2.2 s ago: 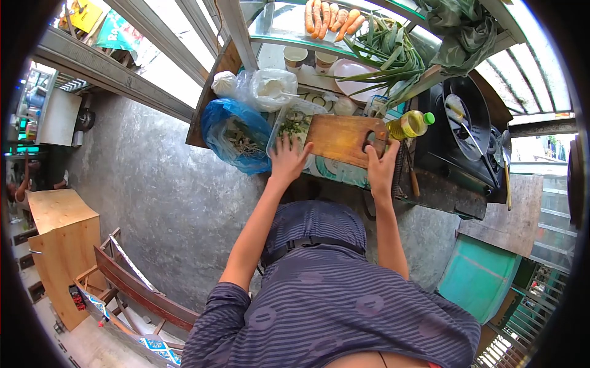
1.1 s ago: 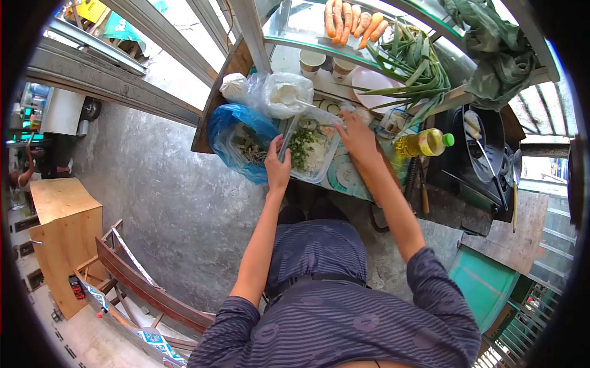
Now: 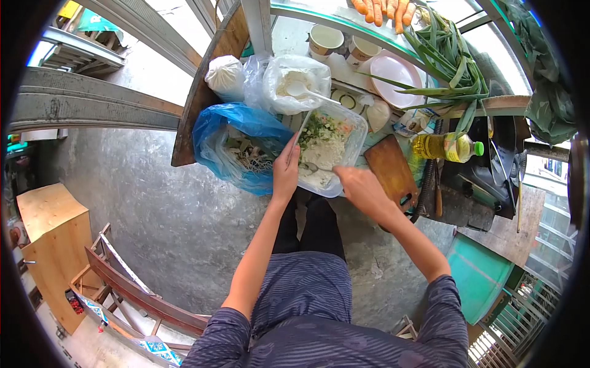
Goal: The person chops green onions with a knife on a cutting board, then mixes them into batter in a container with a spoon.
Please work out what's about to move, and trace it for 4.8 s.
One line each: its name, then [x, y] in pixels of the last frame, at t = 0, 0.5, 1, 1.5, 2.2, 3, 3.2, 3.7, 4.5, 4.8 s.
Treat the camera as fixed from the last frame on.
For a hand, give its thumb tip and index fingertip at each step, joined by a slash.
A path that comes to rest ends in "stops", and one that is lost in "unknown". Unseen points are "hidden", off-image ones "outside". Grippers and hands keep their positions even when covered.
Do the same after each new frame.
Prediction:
metal spoon: [320, 169] [339, 126] [338, 140] [327, 137] [333, 174] [321, 165] [340, 137] [327, 162] [329, 130] [347, 142]
right hand: [347, 179]/[340, 173] [361, 148]/[354, 134] [363, 161]/[356, 148] [351, 159]/[342, 141] [356, 187]/[351, 181] [342, 177]/[335, 167] [357, 154]/[352, 143] [351, 177]/[341, 162] [350, 153]/[341, 136] [366, 162]/[358, 145]

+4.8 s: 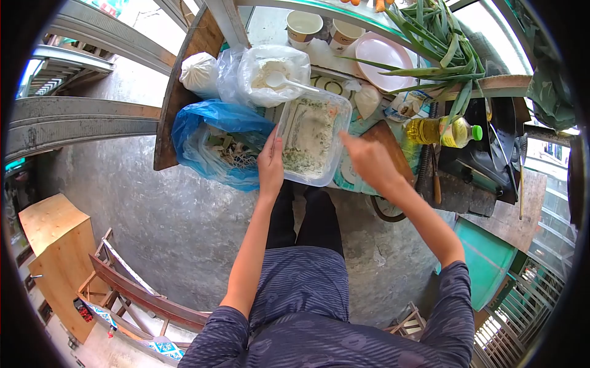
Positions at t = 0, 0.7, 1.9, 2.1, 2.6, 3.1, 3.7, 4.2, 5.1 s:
metal spoon: [332, 132] [327, 160] [315, 140] [340, 121] [325, 149] [320, 153] [333, 133] [326, 137] [337, 116]
right hand: [354, 151]/[344, 133] [349, 180]/[343, 165] [337, 156]/[330, 147] [357, 138]/[351, 123] [348, 165]/[339, 150] [345, 168]/[335, 151] [353, 160]/[347, 141] [344, 160]/[337, 138] [343, 142]/[341, 122]

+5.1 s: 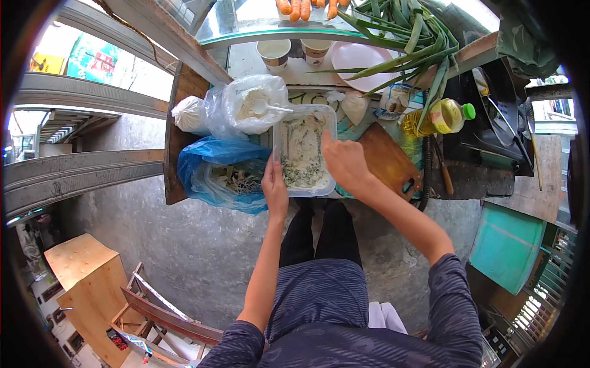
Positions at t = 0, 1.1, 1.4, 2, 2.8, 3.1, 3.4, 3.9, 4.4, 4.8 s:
metal spoon: [322, 129] [326, 135] [322, 164] [320, 134] [328, 169] [318, 176] [311, 176] [306, 180] [318, 139] [304, 159]
right hand: [332, 153]/[327, 134] [345, 161]/[335, 144] [344, 178]/[337, 164] [338, 155]/[338, 152] [341, 170]/[340, 171] [333, 176]/[334, 178] [319, 172]/[318, 174] [325, 183]/[322, 180] [330, 148]/[329, 142] [322, 169]/[317, 163]

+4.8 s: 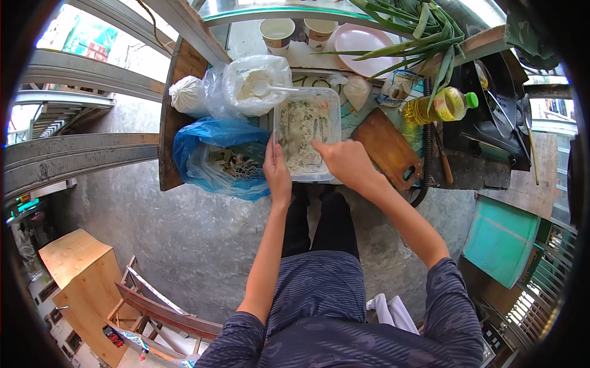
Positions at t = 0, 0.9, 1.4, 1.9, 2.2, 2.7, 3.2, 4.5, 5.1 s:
metal spoon: [307, 142] [327, 115] [316, 104] [314, 134] [314, 147] [332, 126] [325, 126] [319, 139] [316, 126]
right hand: [326, 152]/[321, 146] [348, 134]/[338, 124] [338, 121]/[326, 108] [341, 145]/[326, 132] [342, 155]/[327, 143] [349, 150]/[339, 134] [341, 141]/[331, 127] [331, 146]/[331, 145] [338, 143]/[329, 131]

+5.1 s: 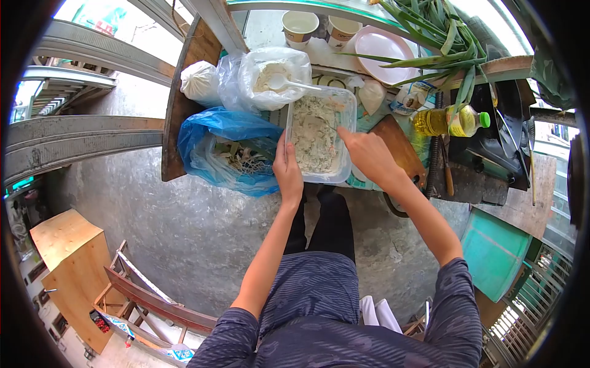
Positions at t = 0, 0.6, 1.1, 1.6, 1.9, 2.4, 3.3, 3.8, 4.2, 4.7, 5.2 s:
metal spoon: [332, 128] [335, 108] [319, 133] [319, 133] [319, 133] [319, 133] [319, 133] [320, 130] [318, 125] [338, 134] [344, 140]
paper cup: [300, 28] [300, 28] [300, 28] [296, 26] [296, 25] [318, 40] [306, 168] [272, 166] [266, 160] [285, 144] [295, 144]
left hand: [290, 142]/[286, 130] [289, 143]/[287, 130] [290, 142]/[288, 131] [289, 143]/[287, 130] [291, 143]/[284, 130] [275, 143]/[268, 126] [322, 182]/[292, 141] [295, 179]/[253, 144] [288, 173]/[246, 138] [292, 166]/[275, 119] [294, 167]/[292, 121]
right hand: [352, 147]/[343, 134] [348, 128]/[346, 122] [350, 99]/[355, 83] [290, 35]/[307, 12] [287, 35]/[304, 15] [309, 51]/[323, 16] [332, 166]/[334, 129] [323, 138]/[329, 136] [325, 135]/[331, 133] [352, 139]/[356, 139] [359, 148]/[360, 148]

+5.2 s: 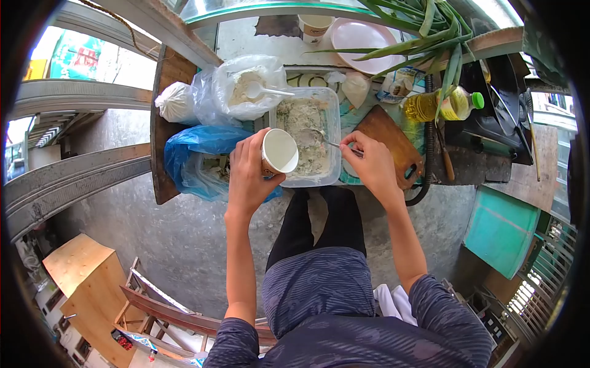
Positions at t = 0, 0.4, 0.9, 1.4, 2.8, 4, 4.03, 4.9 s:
metal spoon: [327, 142] [331, 144] [336, 141] [345, 115] [313, 148] [300, 158] [302, 162] [323, 103]
paper cup: [277, 153] [280, 152] [278, 153] [336, 201] hidden [358, 153] stops
left hand: [280, 175]/[269, 131] [279, 176]/[273, 130] [280, 174]/[268, 131] [356, 204]/[321, 177] [298, 189]/[270, 179] [284, 180]/[272, 158] stops
right hand: [343, 148]/[346, 147] [347, 149]/[349, 148] [348, 146]/[350, 145] [354, 117]/[352, 113] [341, 150]/[330, 143] [329, 164]/[318, 154] [331, 172]/[321, 162] [344, 125]/[333, 109]

